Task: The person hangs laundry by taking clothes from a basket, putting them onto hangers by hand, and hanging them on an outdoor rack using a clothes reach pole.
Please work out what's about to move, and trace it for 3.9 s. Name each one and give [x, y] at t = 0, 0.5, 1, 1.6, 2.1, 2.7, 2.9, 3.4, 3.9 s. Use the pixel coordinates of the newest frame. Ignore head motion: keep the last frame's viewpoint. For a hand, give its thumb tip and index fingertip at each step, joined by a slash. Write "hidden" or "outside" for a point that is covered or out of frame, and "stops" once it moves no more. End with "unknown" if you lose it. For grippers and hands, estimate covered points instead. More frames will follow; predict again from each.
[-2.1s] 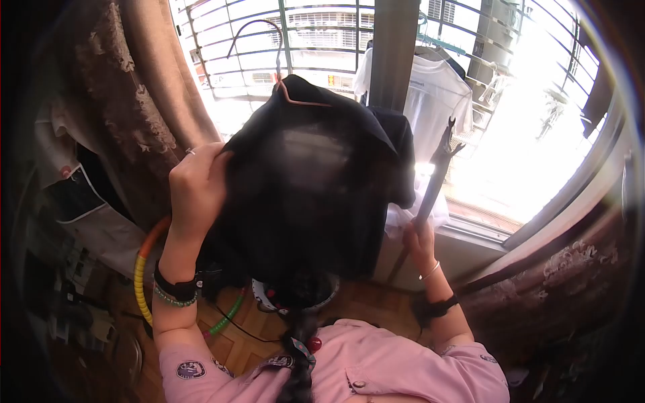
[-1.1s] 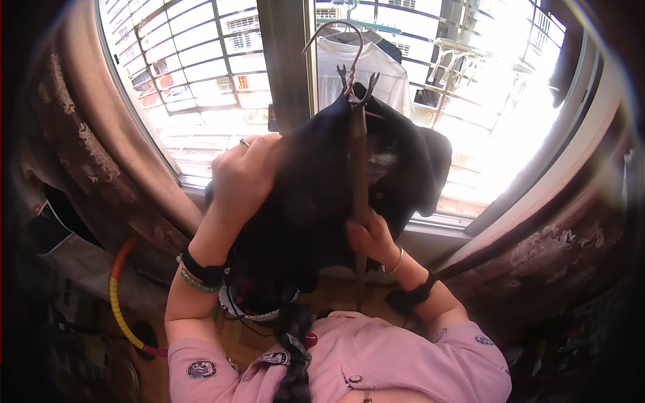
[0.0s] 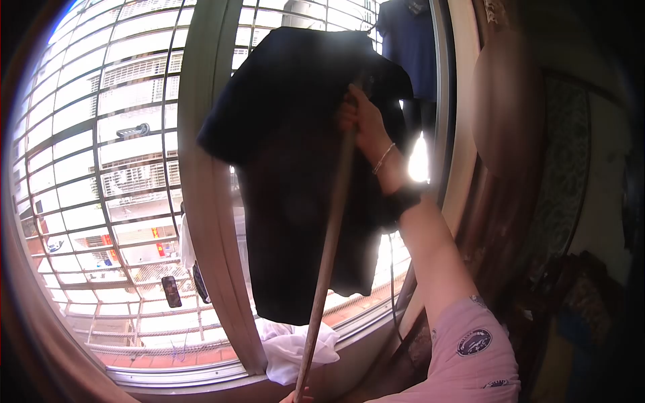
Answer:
black short-sleeved shirt: [307, 166] [336, 90] [419, 49] [431, 58] [427, 63] [417, 102] hidden hidden hidden
forked clothes reach pole: [339, 191] [342, 138] [365, 104] [381, 96] [382, 116] [378, 193] [388, 236] [349, 322] [304, 353]
left hand: outside/[310, 392] [316, 342]/[310, 347] [377, 176]/[373, 177] [396, 122]/[392, 127] [394, 152]/[390, 157] [351, 328]/[345, 325] [330, 365]/[329, 360] outside outside
right hand: [352, 84]/[349, 96] [353, 54]/[356, 59] [376, 60]/[380, 61] [383, 72]/[391, 66] [385, 85]/[388, 81] [383, 129]/[387, 135] [396, 158]/[397, 168] [345, 356]/[345, 353] [301, 380]/[304, 375]

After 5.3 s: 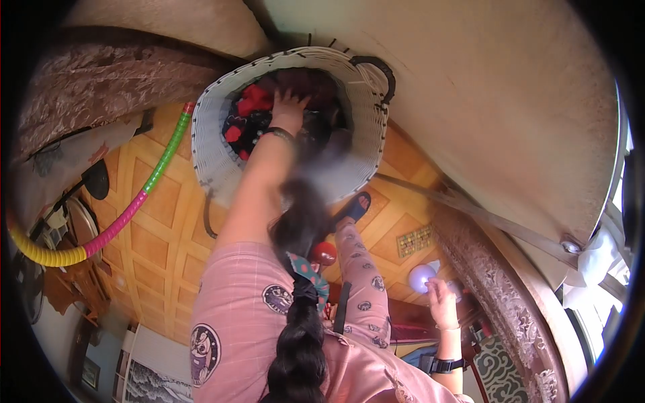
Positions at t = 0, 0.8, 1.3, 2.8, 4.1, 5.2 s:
black trousers with gray lining: [312, 116] [321, 119] [312, 234] hidden outside outside
left hand: [300, 109]/[303, 96] [317, 153]/[308, 138] [225, 230]/[226, 215] unknown
right hand: [431, 285]/[432, 278] [422, 293]/[423, 287] [444, 325]/[446, 316] unknown

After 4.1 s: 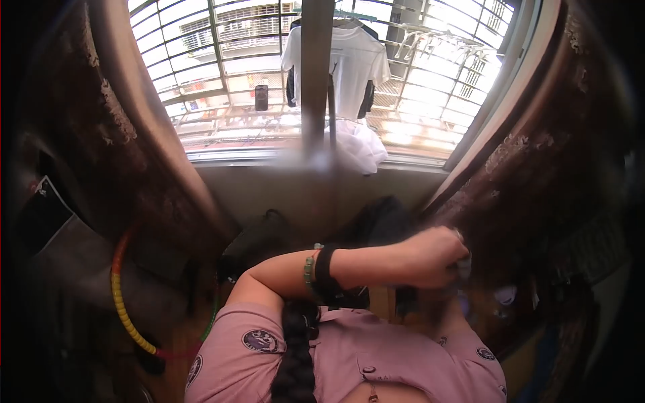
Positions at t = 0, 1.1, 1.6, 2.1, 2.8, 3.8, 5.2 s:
black trousers with gray lining: [393, 227] [385, 246] [348, 265] [377, 264] [385, 261] [419, 276] [408, 271]
left hand: [446, 264]/[450, 256] [411, 297]/[420, 291] [322, 200]/[325, 202] [403, 199]/[401, 205] [443, 199]/[436, 200] [461, 232]/[447, 222] [402, 252]/[388, 250]
right hand: [415, 218]/[411, 209] [348, 187]/[344, 174] [384, 283]/[377, 275] [457, 295]/[457, 291] [433, 240]/[429, 241] unknown

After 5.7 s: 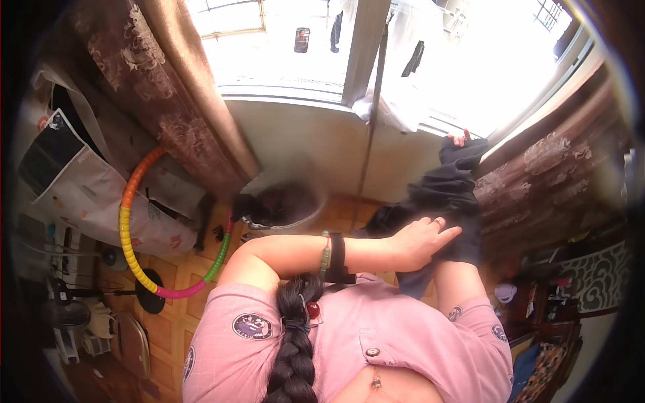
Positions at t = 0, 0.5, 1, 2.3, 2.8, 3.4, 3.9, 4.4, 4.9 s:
black trousers with gray lining: [443, 207] [380, 223] [373, 188] [404, 180] [360, 169] [411, 136] [415, 105] [419, 102] [426, 93]
blue wire hanger: hidden hidden hidden hidden hidden hidden hidden [405, 88] [438, 98]
left hand: [424, 253]/[455, 227] [338, 169]/[339, 168] [342, 135]/[354, 137] [336, 181]/[339, 176] [294, 118]/[303, 123] [366, 117]/[352, 109] [412, 85]/[408, 67] [417, 74]/[409, 74] [420, 66]/[410, 61]

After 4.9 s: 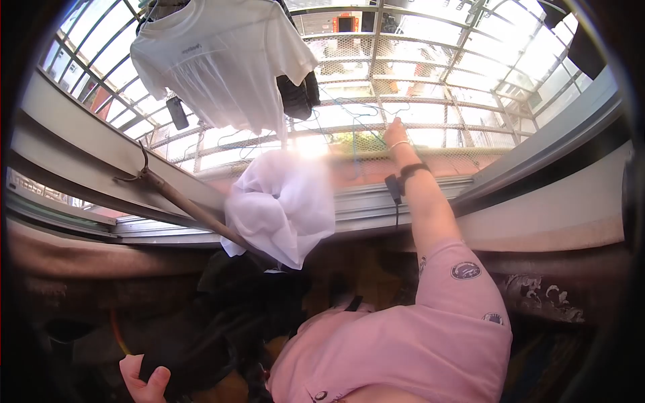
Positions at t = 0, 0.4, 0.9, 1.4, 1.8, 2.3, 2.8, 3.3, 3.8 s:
black trousers with gray lining: [227, 327] [221, 331] [200, 346] [181, 395] [176, 400] [164, 398] [168, 389] outside [204, 399]
blue wire hanger: [368, 123] [351, 117] [377, 124] [399, 133] [365, 133] [346, 370] [304, 380] [301, 396] [308, 389]
left hand: [163, 370]/[153, 356] [158, 360]/[148, 348] [157, 366]/[144, 354] [154, 397]/[153, 395] [161, 402]/[163, 400] [139, 380]/[139, 375] [138, 370]/[143, 362] [154, 394]/[153, 384] outside
right hand: [388, 129]/[393, 116] [353, 137]/[360, 137] [371, 120]/[362, 119] [392, 132]/[384, 131] [352, 142]/[343, 142] [335, 366]/[337, 357] [330, 374]/[324, 376] [252, 372]/[265, 387] [261, 369]/[270, 384]

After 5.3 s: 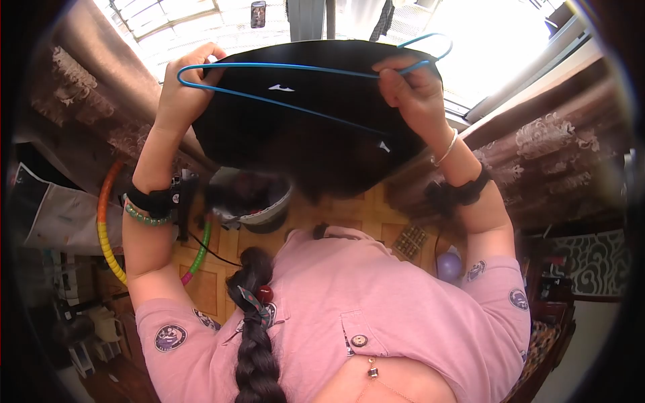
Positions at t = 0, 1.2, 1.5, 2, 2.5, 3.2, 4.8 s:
forked clothes reach pole: [331, 25] [331, 25] [331, 25] [331, 25] [346, 52] [380, 103] hidden
black trousers with gray lining: [312, 121] [336, 137] [335, 129] [280, 97] [211, 95] [339, 29] hidden
blue wire hanger: [348, 91] [342, 129] [338, 105] [267, 78] [183, 47] outside hidden
left hand: [233, 59]/[224, 59] [360, 52]/[354, 55] [326, 44]/[316, 51] [241, 20]/[242, 13] outside unknown
right hand: [387, 73]/[377, 67] [363, 111]/[363, 92] [413, 107]/[401, 77] [369, 57]/[369, 44] [335, 53]/[336, 55] [337, 116]/[337, 115] unknown

